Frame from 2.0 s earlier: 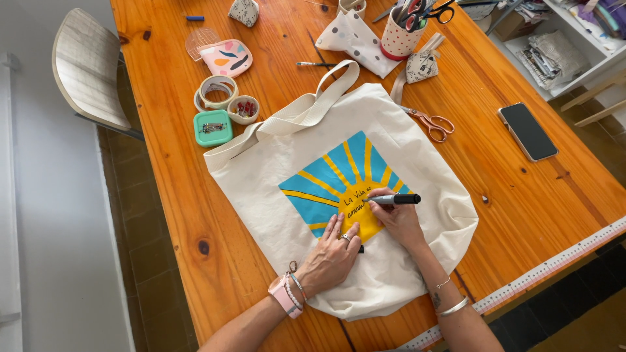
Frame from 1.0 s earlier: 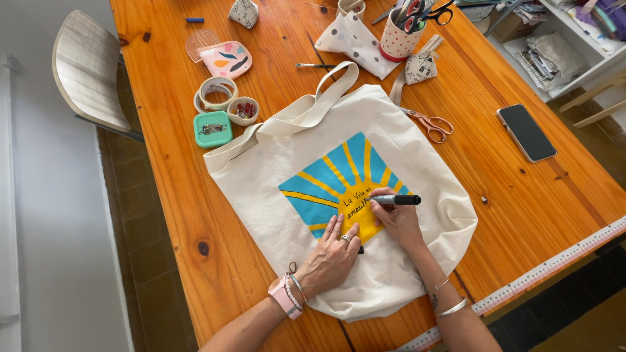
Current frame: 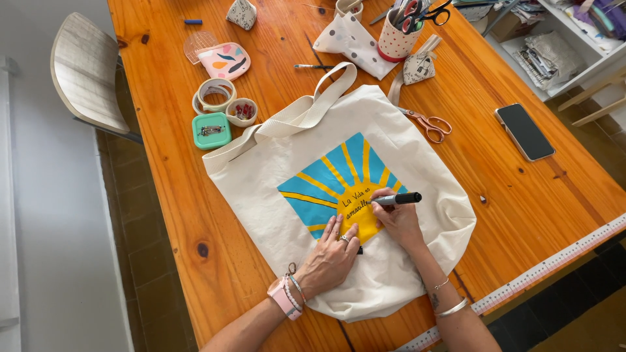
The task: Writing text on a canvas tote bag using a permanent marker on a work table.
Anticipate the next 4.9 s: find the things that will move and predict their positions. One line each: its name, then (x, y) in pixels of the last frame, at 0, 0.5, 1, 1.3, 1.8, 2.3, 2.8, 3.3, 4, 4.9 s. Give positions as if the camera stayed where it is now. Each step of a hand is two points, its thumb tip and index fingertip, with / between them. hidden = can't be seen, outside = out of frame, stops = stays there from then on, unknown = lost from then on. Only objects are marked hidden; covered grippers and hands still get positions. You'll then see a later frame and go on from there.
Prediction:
gray and black permanent marker: (395, 199) (397, 200) (424, 198) (401, 215) (397, 216) (394, 219) (392, 219) (391, 218) (393, 217) (395, 213)
right hand: (374, 204)/(373, 202) (374, 204)/(373, 201) (395, 199)/(393, 195) (377, 220)/(374, 210) (373, 222)/(369, 214) (369, 224)/(366, 215) (369, 226)/(365, 217) (370, 224)/(366, 216) (371, 223)/(368, 216) (374, 220)/(371, 214)

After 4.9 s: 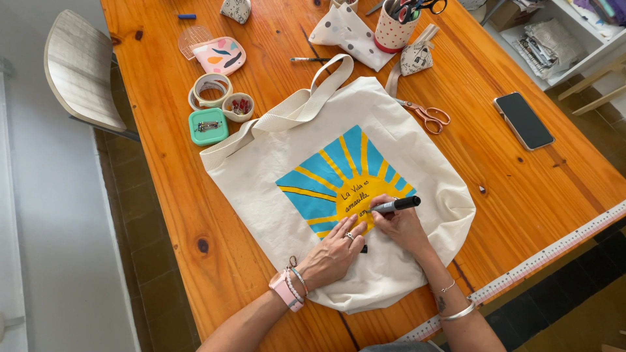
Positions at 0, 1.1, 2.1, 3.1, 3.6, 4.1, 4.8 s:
gray and black permanent marker: (394, 205) (396, 206) (399, 204) (407, 204) (405, 201) (405, 199) (409, 198)
black marker cap: (364, 249) (364, 249) (364, 249) (390, 244) stops
left hand: (359, 245)/(359, 242) (357, 244)/(359, 241) (357, 244)/(359, 243) (386, 246)/(383, 236) stops
right hand: (373, 213)/(370, 206) (376, 212)/(371, 205) (378, 208)/(373, 202) (382, 209)/(377, 201) (383, 209)/(377, 202) (385, 210)/(378, 203) (384, 204)/(379, 197)

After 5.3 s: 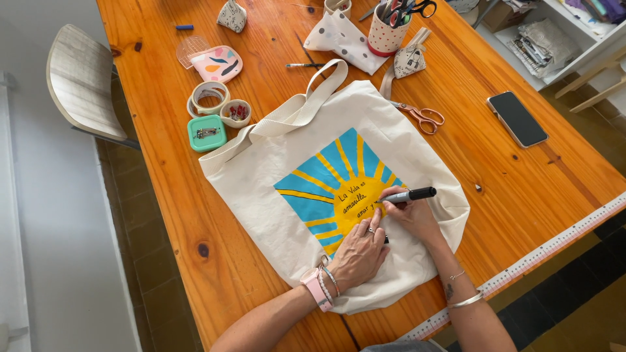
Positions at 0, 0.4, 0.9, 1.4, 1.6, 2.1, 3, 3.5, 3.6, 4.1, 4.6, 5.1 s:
gray and black permanent marker: (407, 197) (406, 195) (410, 195) (410, 194) (410, 195) (408, 194) (433, 182) (414, 189) (415, 189) (457, 196) (457, 243) (470, 243)
black marker cap: (386, 241) (387, 241) (387, 238) (388, 238) (387, 238) (387, 237) (404, 250) (404, 234) (403, 235) (394, 285) (368, 272) (383, 277)
left hand: (387, 249)/(376, 237) (388, 249)/(377, 237) (387, 249)/(377, 237) (391, 250)/(378, 238) (391, 250)/(378, 238) (391, 252)/(378, 238) (399, 258)/(393, 250) (403, 241)/(394, 235) (404, 240)/(393, 235) (405, 292)/(388, 283) (378, 280)/(367, 277) (395, 281)/(383, 282)
right hand: (385, 203)/(379, 197) (386, 205)/(380, 199) (386, 200)/(382, 194) (387, 201)/(382, 195) (387, 201)/(382, 195) (386, 203)/(382, 197) (404, 187)/(400, 184) (395, 197)/(391, 194) (394, 197)/(391, 194) (423, 195)/(429, 187) (423, 246)/(421, 236) (433, 244)/(431, 237)

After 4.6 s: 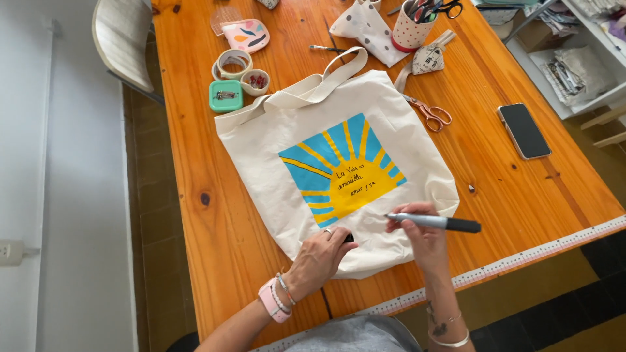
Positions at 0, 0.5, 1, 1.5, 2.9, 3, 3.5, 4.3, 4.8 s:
cream canvas tote bag with sun print: (337, 169) (337, 169) (337, 169) (337, 169) (337, 169) (337, 169) (337, 169) (355, 169) (364, 174)
gray and black permanent marker: (433, 221) (444, 221) (440, 216) (407, 224) (373, 168) (375, 165) (425, 168) (438, 124) (370, 234)
black marker cap: (348, 238) (362, 244) (363, 243) (362, 236) (346, 189) (347, 187) (411, 194) (426, 148) (403, 192)
left hand: (356, 245)/(347, 242) (372, 249)/(361, 249) (372, 249)/(364, 246) (371, 241)/(362, 238) (351, 195)/(347, 195) (354, 193)/(349, 194) (304, 204)/(299, 208) (342, 242)/(322, 216) (350, 225)/(363, 209)
right hand: (402, 220)/(402, 212) (410, 217)/(410, 212) (415, 216)/(413, 210) (387, 227)/(383, 223) (357, 178)/(354, 179) (358, 175)/(355, 177) (416, 166)/(414, 177) (427, 118)/(424, 131) (368, 249)/(385, 247)

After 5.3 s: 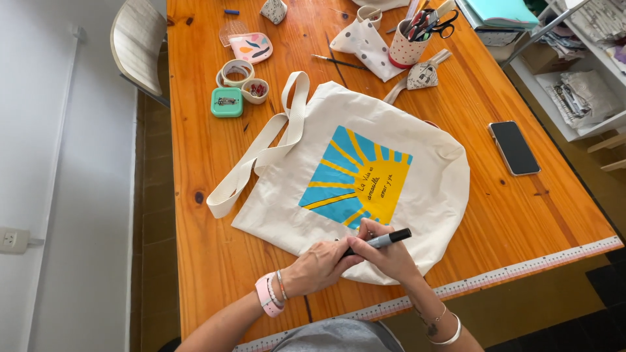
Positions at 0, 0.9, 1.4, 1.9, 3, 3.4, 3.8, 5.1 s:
gray and black permanent marker: (381, 241) (408, 204) (376, 224) (371, 228) (370, 228) (373, 227) (400, 219) (378, 220)
black marker cap: (349, 251) (342, 238) (335, 242) (330, 233) (329, 232) (329, 232) (331, 225) (341, 212)
left hand: (359, 258)/(352, 257) (341, 237)/(338, 235) (332, 235)/(333, 238) (330, 234)/(327, 231) (330, 235)/(327, 230) (330, 235)/(327, 230) (333, 229)/(332, 224) (329, 213)/(342, 212)
right hand: (349, 239)/(365, 248) (377, 196)/(386, 186) (351, 225)/(355, 214) (348, 229)/(352, 219) (348, 228)/(352, 218) (352, 226)/(356, 216) (376, 214)/(378, 207) (354, 219)/(358, 210)

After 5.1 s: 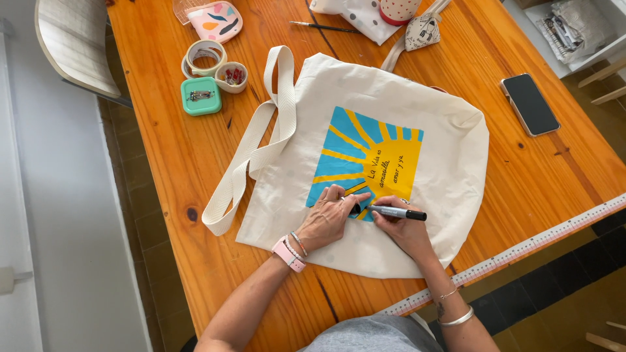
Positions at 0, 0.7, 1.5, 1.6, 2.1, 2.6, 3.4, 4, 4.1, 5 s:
cream canvas tote bag with sun print: (361, 167) (361, 167) (361, 167) (361, 167) (361, 167) (361, 167) (361, 167) (350, 148) stops
gray and black permanent marker: (397, 212) (401, 208) (406, 205) (412, 205) (404, 220) (412, 208) (401, 218) (386, 194) stops
black marker cap: (355, 208) (356, 208) (355, 209) (356, 208) (357, 211) (373, 255) (359, 260) (348, 231) stops
left hand: (342, 211)/(356, 208) (342, 211)/(364, 201) (342, 213)/(365, 197) (343, 213)/(363, 200) (361, 232)/(358, 210) (368, 251)/(370, 247) (360, 260)/(355, 254) (349, 233)/(347, 224) stops
right hand: (370, 214)/(373, 204) (376, 210)/(379, 201) (385, 203)/(387, 194) (389, 202)/(391, 193) (375, 221)/(378, 210) (387, 205)/(391, 197) (372, 222)/(375, 212) (361, 201)/(362, 191) stops

